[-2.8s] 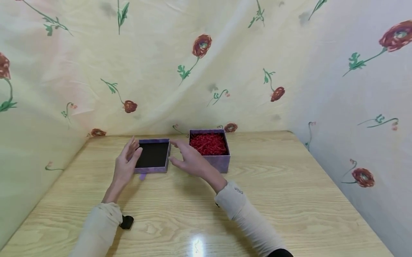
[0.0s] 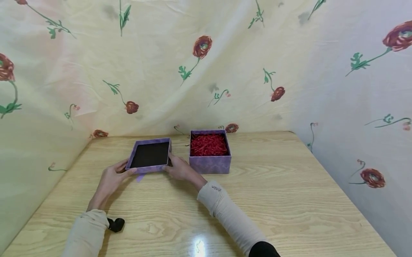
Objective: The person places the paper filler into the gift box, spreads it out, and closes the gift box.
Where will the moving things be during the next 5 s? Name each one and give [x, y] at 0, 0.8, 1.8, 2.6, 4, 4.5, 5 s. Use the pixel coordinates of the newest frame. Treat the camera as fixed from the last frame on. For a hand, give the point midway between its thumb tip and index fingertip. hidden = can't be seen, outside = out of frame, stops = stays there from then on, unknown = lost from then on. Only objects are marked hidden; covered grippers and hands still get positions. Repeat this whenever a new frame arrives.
purple gift box lid with ribbon bow: [150, 156] [147, 146] [170, 129] [187, 124] [197, 122] [199, 115] [201, 112]
left hand: [139, 163] [135, 154] [156, 135] [171, 126] [180, 115] [185, 107] [186, 103]
right hand: [171, 157] [170, 149] [198, 133] [217, 128] [225, 125] [230, 115] [233, 110]

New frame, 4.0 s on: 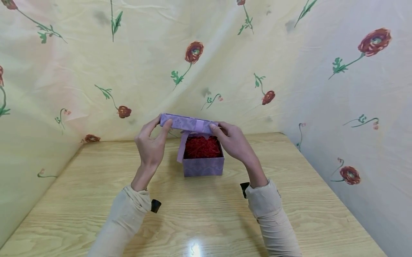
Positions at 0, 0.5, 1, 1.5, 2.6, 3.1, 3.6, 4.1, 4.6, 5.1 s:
purple gift box lid with ribbon bow: [189, 124] [191, 118] [194, 115] [195, 119] [199, 128] [202, 135] [201, 139] [201, 141] [203, 142] [203, 144]
left hand: [173, 118] [178, 110] [179, 106] [178, 107] [181, 115] [189, 126] [188, 131] [190, 132] [191, 133] [191, 136]
right hand: [217, 127] [221, 117] [224, 112] [224, 112] [228, 115] [228, 124] [225, 130] [225, 134] stops

